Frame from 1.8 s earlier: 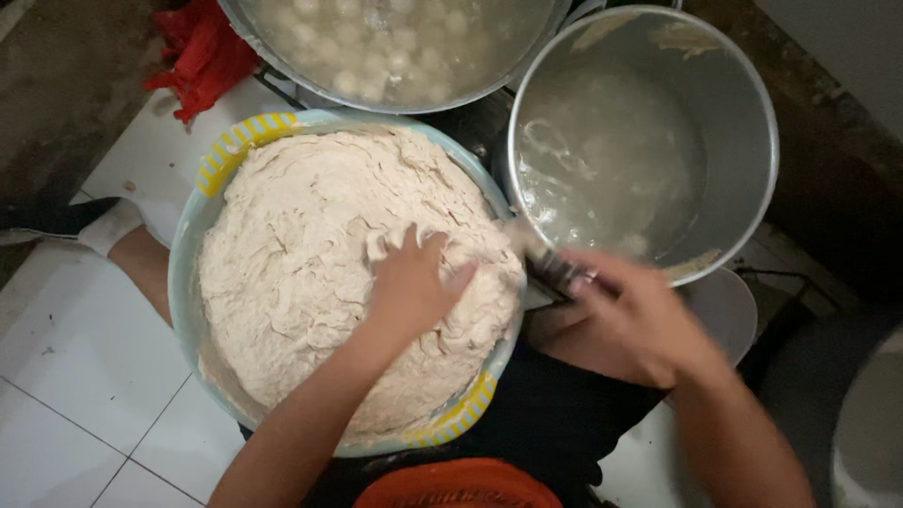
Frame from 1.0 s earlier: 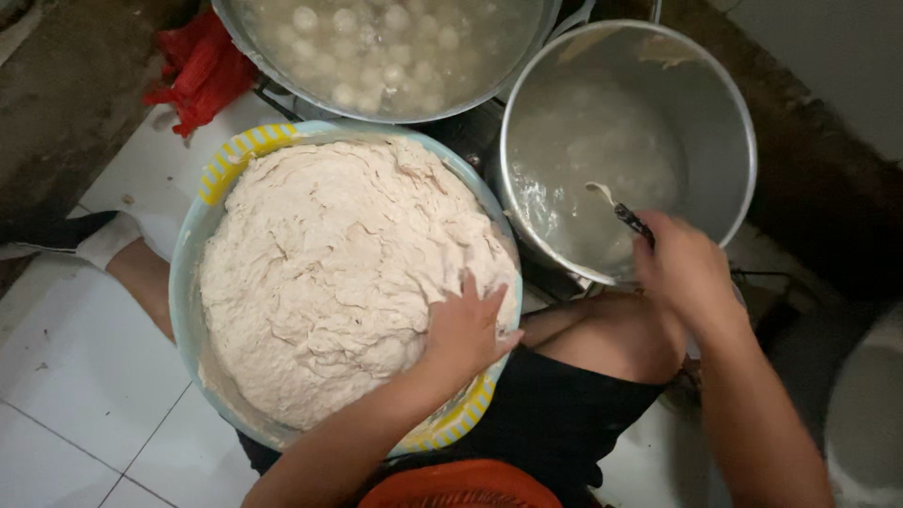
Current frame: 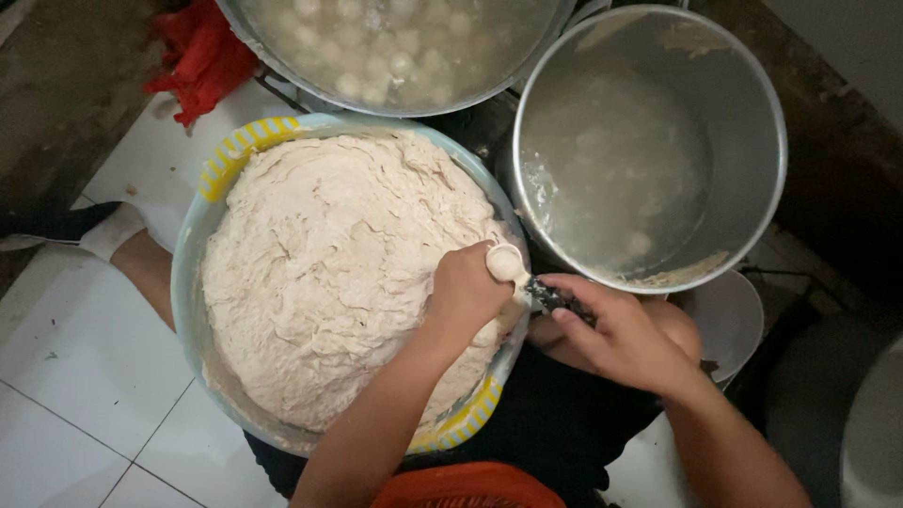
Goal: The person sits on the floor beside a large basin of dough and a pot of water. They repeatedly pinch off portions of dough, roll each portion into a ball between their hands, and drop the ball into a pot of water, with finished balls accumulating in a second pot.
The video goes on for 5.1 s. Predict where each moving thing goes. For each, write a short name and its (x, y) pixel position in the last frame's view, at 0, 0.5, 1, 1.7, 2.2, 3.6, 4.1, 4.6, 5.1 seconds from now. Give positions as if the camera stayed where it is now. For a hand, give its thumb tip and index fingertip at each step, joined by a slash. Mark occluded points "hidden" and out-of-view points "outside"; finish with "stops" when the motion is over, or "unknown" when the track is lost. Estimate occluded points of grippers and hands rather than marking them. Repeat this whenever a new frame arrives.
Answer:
small scoop with black handle: (536, 288) (611, 225) (545, 293) (552, 288) (483, 332) (548, 269) (557, 253) (614, 204) (526, 297)
small dough ball: hidden hidden hidden hidden hidden (492, 268) (532, 227) hidden hidden
left hand: (510, 272)/(504, 258) (527, 266)/(499, 259) (520, 272)/(511, 263) (531, 276)/(507, 268) (427, 229)/(403, 218) (516, 266)/(493, 264) (516, 284)/(501, 268) (518, 258)/(500, 258) (512, 263)/(495, 270)
right hand: (555, 314)/(539, 278) (627, 250)/(626, 215) (582, 323)/(566, 299) (579, 320)/(574, 284) (516, 378)/(482, 336) (579, 303)/(565, 270) (586, 285)/(571, 257) (628, 242)/(633, 211) (550, 324)/(535, 287)

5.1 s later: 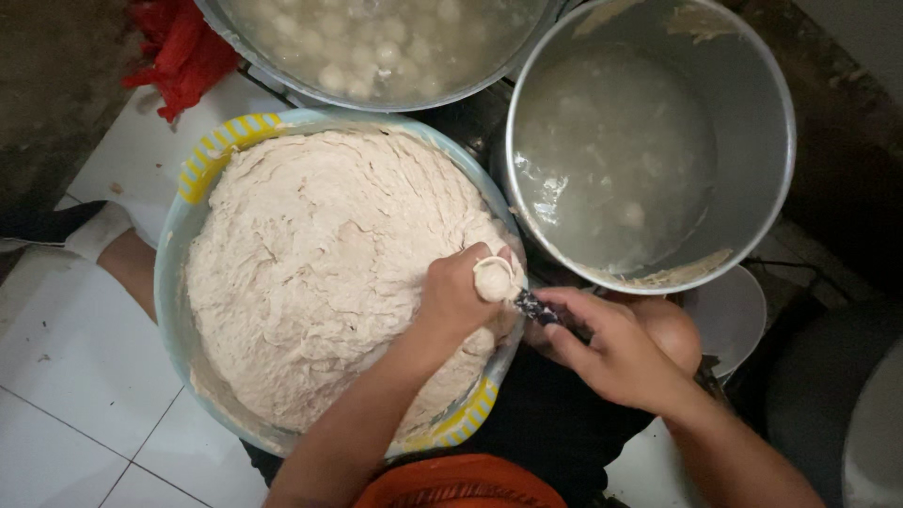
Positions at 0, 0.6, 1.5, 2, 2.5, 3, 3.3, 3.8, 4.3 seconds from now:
small scoop with black handle: (525, 301) (626, 197) (544, 278) (588, 229) (538, 291) (598, 231) (567, 270) (586, 253) (562, 283)
small dough ball: hidden hidden (493, 268) (561, 207) hidden hidden hidden hidden hidden
small dough ball: hidden hidden hidden hidden (506, 269) (564, 215) hidden hidden hidden
small dough ball: hidden hidden hidden hidden hidden hidden (500, 276) (558, 221) hidden
left hand: (511, 263)/(492, 270) (491, 370)/(474, 305) (511, 269)/(491, 259) (518, 273)/(491, 259) (517, 276)/(506, 266) (530, 281)/(502, 270) (524, 270)/(496, 275) (531, 287)/(509, 270) (526, 271)/(506, 267)
right hand: (550, 329)/(535, 290) (640, 231)/(641, 198) (573, 312)/(561, 273) (609, 265)/(599, 229) (559, 319)/(549, 276) (613, 262)/(605, 221) (591, 302)/(575, 263) (605, 289)/(591, 245) (588, 311)/(570, 276)

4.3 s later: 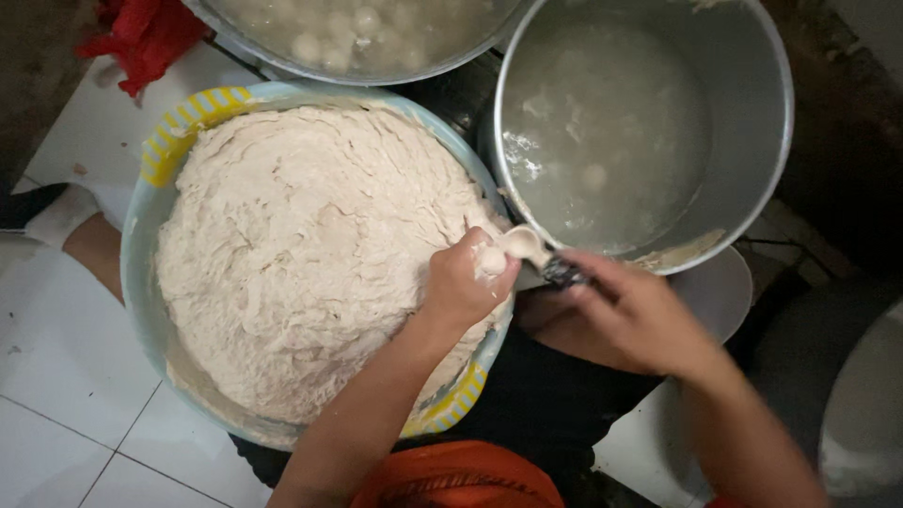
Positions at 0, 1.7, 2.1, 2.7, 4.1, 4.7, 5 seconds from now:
small scoop with black handle: (552, 265) hidden hidden (611, 185) (523, 279) (604, 195) (526, 278)
left hand: (515, 254)/(495, 249) (467, 286)/(418, 238) (416, 256)/(355, 216) (477, 250)/(448, 248) (502, 259)/(489, 251) (509, 251)/(480, 241) (509, 255)/(489, 254)

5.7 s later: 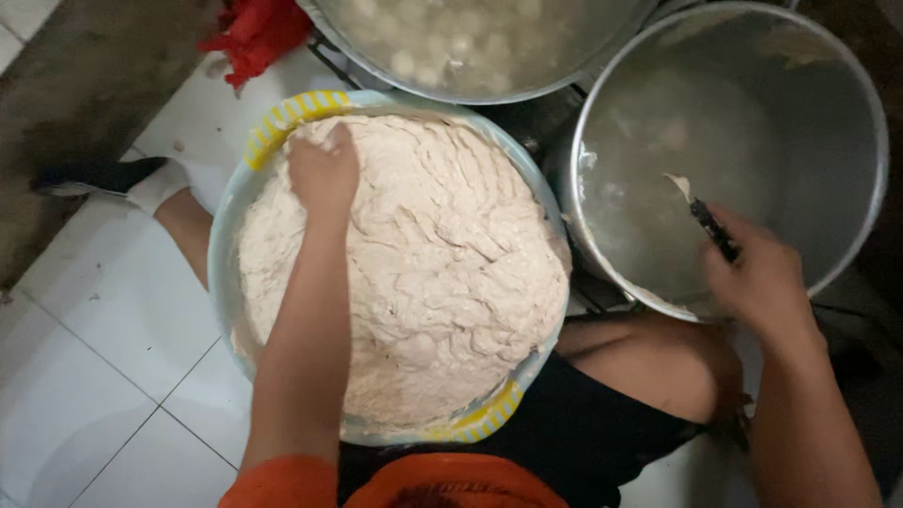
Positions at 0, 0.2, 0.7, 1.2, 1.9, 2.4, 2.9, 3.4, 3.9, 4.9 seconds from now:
small scoop with black handle: (697, 209) (706, 223) (682, 220) (665, 254) (640, 265) (581, 309) (656, 256) (582, 309) (667, 251) (665, 221)
small dough ball: hidden hidden hidden hidden hidden (550, 283) (618, 246) hidden hidden hidden
left hand: (351, 107)/(297, 119) (474, 120)/(429, 116) (567, 328)/(538, 282) (550, 257)/(531, 247) (561, 283)/(527, 258) (569, 280)/(545, 280) (571, 289)/(545, 270) (561, 290)/(549, 278) (569, 289)/(542, 279) (518, 314)/(481, 276)
right hand: (706, 247)/(712, 208) (719, 257)/(721, 218) (701, 252)/(697, 220) (676, 293)/(669, 265) (654, 307)/(647, 259) (604, 341)/(592, 294) (679, 291)/(671, 251) (610, 345)/(592, 302) (675, 292)/(672, 254) (687, 252)/(681, 217)

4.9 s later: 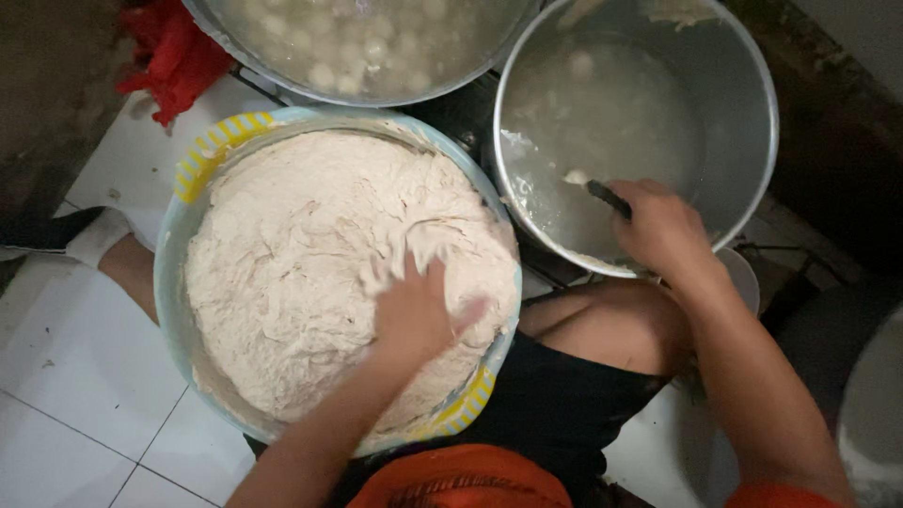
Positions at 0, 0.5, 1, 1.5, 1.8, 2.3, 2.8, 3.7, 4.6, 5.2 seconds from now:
small scoop with black handle: (597, 189) (634, 196) (546, 263) (578, 234) (598, 220) (544, 282) (587, 239) (586, 194) (575, 243) (540, 284)
small dough ball: hidden hidden (492, 257) (550, 209) hidden hidden hidden hidden hidden hidden
left hand: (477, 300)/(438, 271) (505, 234)/(463, 196) (512, 257)/(495, 243) (518, 263)/(488, 243) (524, 254)/(497, 254) (528, 273)/(504, 247) (525, 263)/(502, 263) (528, 282)/(504, 266) (529, 269)/(504, 244) (519, 273)/(501, 253)
right hand: (621, 214)/(611, 183) (653, 220)/(650, 192) (577, 294)/(565, 262) (599, 270)/(584, 234) (610, 256)/(603, 227) (577, 305)/(554, 273) (608, 271)/(598, 240) (608, 221)/(599, 186) (599, 273)/(584, 242) (565, 316)/(550, 273)

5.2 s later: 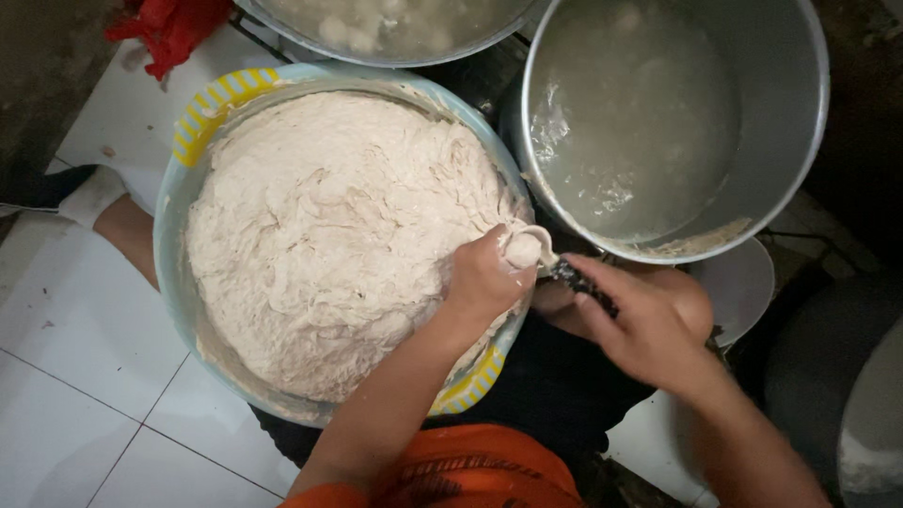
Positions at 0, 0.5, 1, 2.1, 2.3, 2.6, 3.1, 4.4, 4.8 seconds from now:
small scoop with black handle: (559, 267) (622, 168) (621, 165) (585, 222) (616, 192) (563, 245) (600, 186) (549, 255) (600, 208)
small dough ball: (522, 250) (598, 141) hidden hidden hidden hidden hidden hidden hidden
small dough ball: hidden hidden hidden hidden hidden (515, 236) (574, 154) hidden hidden
small dough ball: hidden hidden hidden hidden hidden hidden hidden (511, 235) (571, 182)
left hand: (535, 253)/(517, 232) (500, 271)/(482, 253) (531, 262)/(487, 222) (530, 243)/(501, 218) (540, 232)/(513, 219) (533, 233)/(517, 221) (378, 201)/(341, 195) (523, 244)/(508, 229) (528, 235)/(493, 218)
right hand: (582, 301)/(570, 256) (630, 209)/(625, 167) (645, 192)/(641, 160) (613, 260)/(594, 220) (637, 223)/(631, 187) (589, 278)/(582, 232) (614, 227)/(603, 190) (569, 283)/(558, 241) (619, 248)/(607, 209)

